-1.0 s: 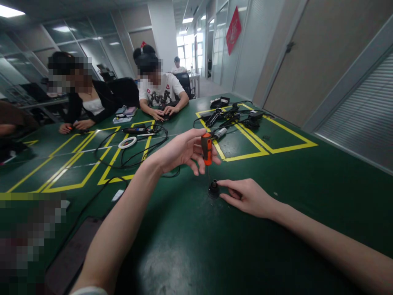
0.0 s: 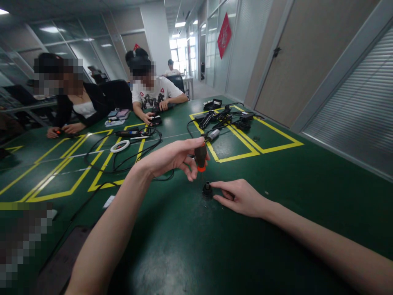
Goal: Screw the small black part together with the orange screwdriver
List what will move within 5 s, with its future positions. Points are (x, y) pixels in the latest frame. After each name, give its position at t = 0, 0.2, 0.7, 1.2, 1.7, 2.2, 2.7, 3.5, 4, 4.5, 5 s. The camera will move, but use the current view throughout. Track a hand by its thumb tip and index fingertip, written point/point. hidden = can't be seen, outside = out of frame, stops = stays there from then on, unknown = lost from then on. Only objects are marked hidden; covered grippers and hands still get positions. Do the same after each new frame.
orange and black screwdriver: (201, 159) (200, 158) (198, 158) (199, 160) (197, 161) (198, 160) (203, 164) (200, 171) (196, 171) (196, 165) (198, 161)
left hand: (209, 139)/(207, 161) (207, 138)/(207, 161) (206, 133)/(207, 164) (210, 140)/(204, 165) (211, 141)/(208, 161) (204, 138)/(209, 161) (213, 147)/(211, 166) (204, 175)/(208, 150) (202, 179)/(208, 147) (201, 173)/(204, 145) (202, 154)/(203, 146)
right hand: (214, 197)/(207, 189) (214, 197)/(207, 189) (214, 197)/(206, 189) (214, 199)/(205, 188) (214, 201)/(205, 189) (213, 202)/(203, 190) (214, 201)/(204, 188) (205, 200)/(203, 195) (206, 202)/(201, 195) (206, 200)/(202, 193) (207, 196)/(201, 188)

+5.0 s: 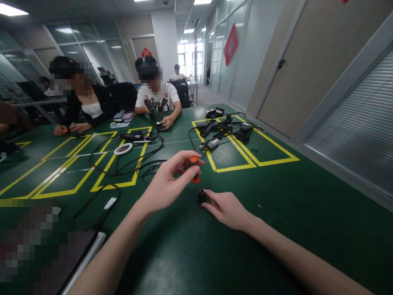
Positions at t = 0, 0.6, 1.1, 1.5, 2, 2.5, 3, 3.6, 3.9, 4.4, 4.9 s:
left hand: (200, 166)/(201, 158) (197, 153)/(206, 161) (210, 168)/(205, 166) (202, 159)/(202, 165) (197, 154)/(203, 166) (196, 153)/(205, 164) (198, 154)/(205, 163) (199, 157)/(205, 164) (195, 151)/(202, 160) (201, 162)/(206, 166) (201, 162)/(203, 164)

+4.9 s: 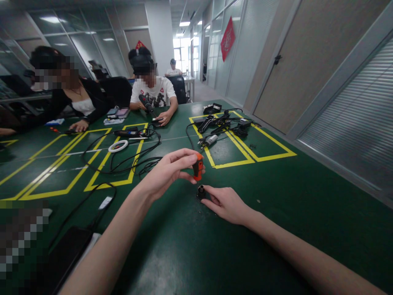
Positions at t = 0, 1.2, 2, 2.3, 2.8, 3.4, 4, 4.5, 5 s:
orange and black screwdriver: (198, 170) (202, 171) (188, 169) (193, 165) (205, 172) (196, 167) stops
left hand: (201, 158)/(202, 160) (213, 159)/(212, 167) (195, 159)/(198, 163) (200, 150)/(205, 161) (230, 162)/(217, 168) (205, 149)/(211, 166) (214, 148)/(211, 165) (205, 151)/(206, 163) (211, 158)/(208, 168)

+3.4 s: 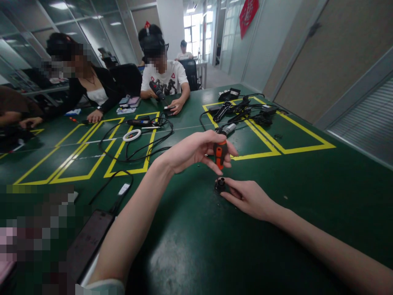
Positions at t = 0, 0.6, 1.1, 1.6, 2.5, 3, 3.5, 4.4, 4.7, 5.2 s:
left hand: (232, 136)/(237, 156) (244, 135)/(236, 156) (232, 139)/(231, 153) (240, 147)/(231, 158) (242, 141)/(228, 154) (236, 140)/(227, 161) (240, 137)/(228, 159) (242, 146)/(224, 158) (236, 135)/(225, 158) (236, 135)/(228, 160)

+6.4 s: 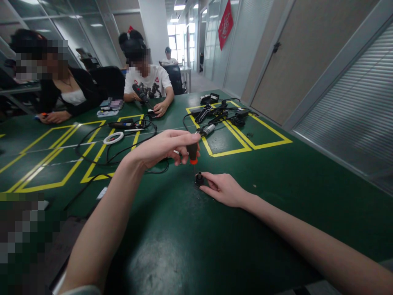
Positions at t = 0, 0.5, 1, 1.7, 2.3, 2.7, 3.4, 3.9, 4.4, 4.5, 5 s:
left hand: (207, 140)/(198, 153) (204, 134)/(204, 156) (207, 133)/(204, 156) (205, 132)/(203, 155) (205, 134)/(203, 157) (206, 131)/(205, 155) (203, 129)/(205, 155) (203, 127)/(204, 155) (205, 131)/(204, 153) (205, 132)/(204, 154) (202, 126)/(204, 153)

